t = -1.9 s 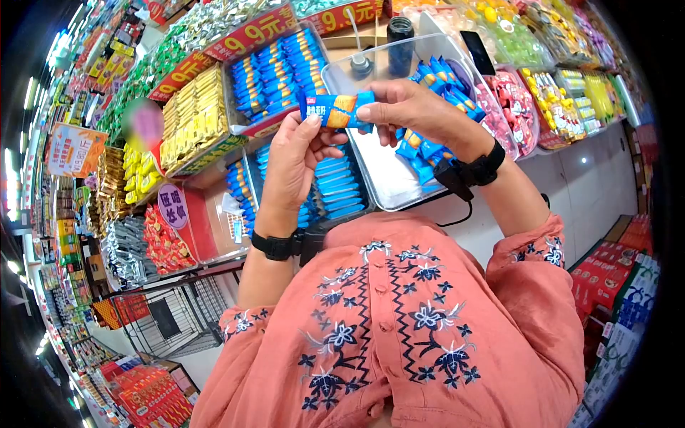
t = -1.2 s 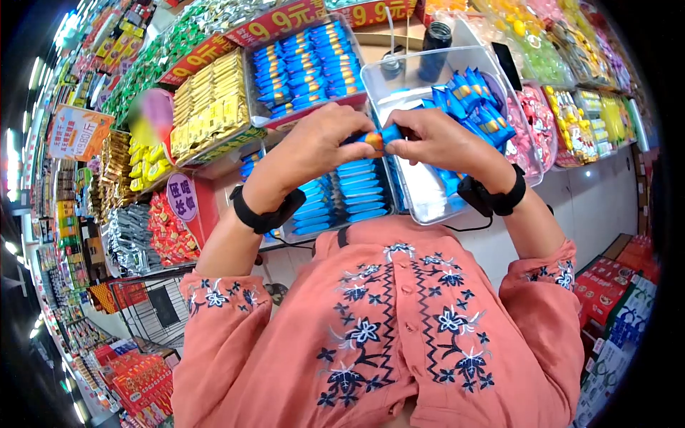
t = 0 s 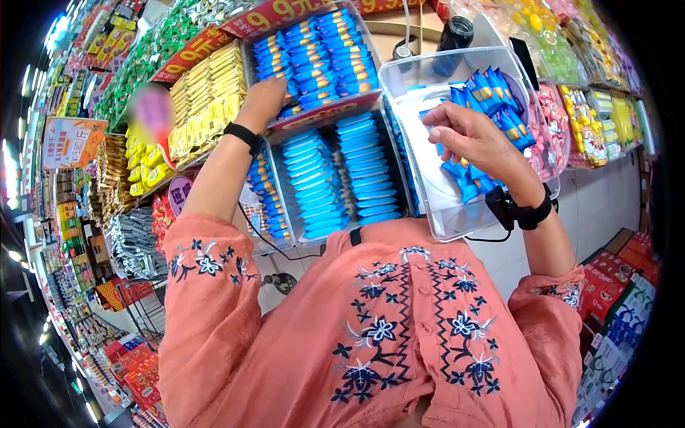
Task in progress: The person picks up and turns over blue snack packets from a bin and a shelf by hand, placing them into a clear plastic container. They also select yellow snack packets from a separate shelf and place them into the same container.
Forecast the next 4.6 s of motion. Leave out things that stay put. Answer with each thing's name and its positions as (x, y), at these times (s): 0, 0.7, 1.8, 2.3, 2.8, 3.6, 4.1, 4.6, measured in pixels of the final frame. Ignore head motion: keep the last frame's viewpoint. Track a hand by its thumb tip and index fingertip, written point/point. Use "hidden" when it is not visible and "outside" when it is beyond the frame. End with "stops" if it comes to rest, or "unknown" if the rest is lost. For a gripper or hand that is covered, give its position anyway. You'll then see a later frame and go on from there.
blue cracker packet: hidden hidden hidden (507, 134) (474, 157) (420, 136) (400, 158) (278, 94)
left hand: (283, 93)/(280, 87) (285, 95)/(279, 86) (386, 173)/(377, 173) (380, 182)/(373, 183) (439, 163)/(441, 154) (398, 141)/(380, 111) (389, 169)/(395, 147) (274, 97)/(269, 86)
right hand: (435, 132)/(430, 130) (485, 129)/(480, 125) (490, 134)/(492, 131) (505, 123)/(510, 120) (501, 137)/(487, 141) (440, 149)/(433, 140) (409, 165)/(410, 146) (428, 132)/(427, 118)

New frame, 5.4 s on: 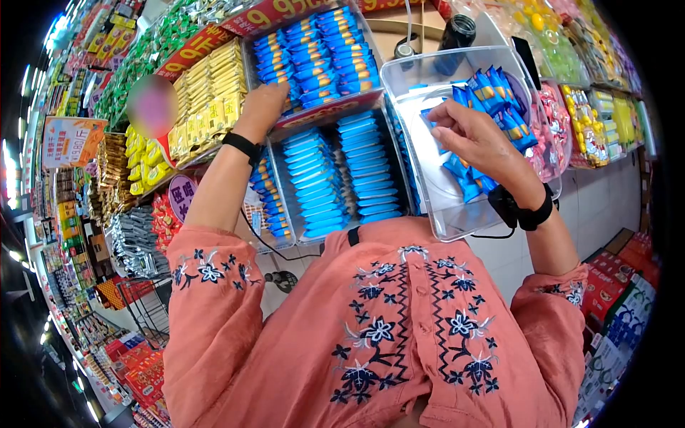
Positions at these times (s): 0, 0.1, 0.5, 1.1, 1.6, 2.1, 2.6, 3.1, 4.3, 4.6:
blue cracker packet: hidden hidden hidden (465, 155) (465, 155) (465, 156) (474, 155) (443, 159) (399, 154) (387, 160)
left hand: (282, 98)/(282, 93) (283, 98)/(283, 93) (289, 98)/(293, 90) (292, 99)/(298, 86) (311, 100)/(302, 92) (360, 157)/(353, 148) (411, 160)/(404, 145) (436, 150)/(431, 136) (391, 159)/(390, 135) (385, 172)/(383, 150)
right hand: (437, 132)/(436, 123) (438, 132)/(437, 122) (438, 133)/(437, 124) (475, 123)/(471, 116) (491, 131)/(491, 125) (475, 144)/(484, 141) (482, 143)/(486, 143) (476, 148)/(469, 148) (426, 147)/(435, 149) (410, 149)/(412, 147)

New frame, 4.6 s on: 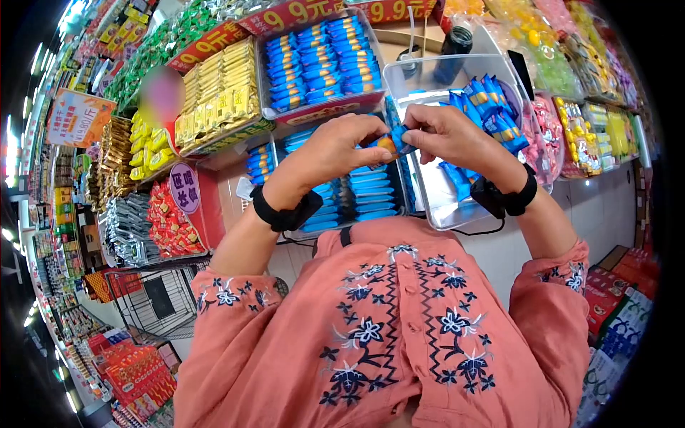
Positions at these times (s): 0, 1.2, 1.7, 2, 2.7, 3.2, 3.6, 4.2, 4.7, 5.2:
blue cracker packet: (385, 143) (295, 99) (296, 100) (297, 100) (296, 103) (296, 103) (293, 102) hidden hidden hidden
left hand: (384, 155)/(382, 136) (293, 99)/(291, 92) (288, 99)/(291, 95) (292, 99)/(294, 92) (295, 102)/(289, 92) (292, 103)/(294, 92) (298, 104)/(290, 101) (331, 97)/(331, 96) (412, 133)/(412, 132) (423, 142)/(424, 140)
right hand: (407, 133)/(409, 133) (417, 102)/(410, 100) (418, 105)/(412, 105) (419, 106)/(414, 106) (437, 108)/(432, 109) (453, 115)/(446, 116) (475, 122)/(467, 121) (530, 111)/(520, 106) (504, 168)/(501, 149) (494, 177)/(496, 147)

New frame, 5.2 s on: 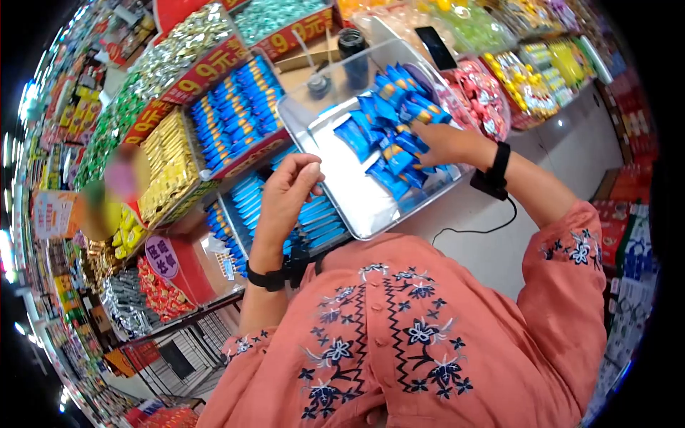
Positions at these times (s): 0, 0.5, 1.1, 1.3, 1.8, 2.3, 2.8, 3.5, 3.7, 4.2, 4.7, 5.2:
blue cracker packet: (414, 141) (358, 147) (224, 203) (221, 205) (225, 172) (230, 155) (218, 164) (170, 106) (177, 99) (188, 97) stops
left hand: (314, 167)/(320, 163) (312, 143)/(320, 130) (228, 173)/(241, 170) (225, 175)/(235, 177) (221, 157)/(235, 155) (222, 156)/(244, 153) (212, 148)/(223, 141) (190, 103)/(187, 97) (190, 98)/(184, 91) (194, 99)/(193, 93) (190, 96)/(190, 90) (194, 92)/(187, 84)
right hand: (421, 165)/(417, 134) (377, 115)/(366, 132) (289, 142)/(290, 149) (288, 154)/(289, 156) (290, 136)/(293, 138) (290, 130)/(292, 132) (276, 135)/(281, 138) (278, 115)/(278, 113) (287, 115)/(285, 114) (292, 115)/(291, 115) (293, 116)/(292, 116) (315, 111)/(316, 114)

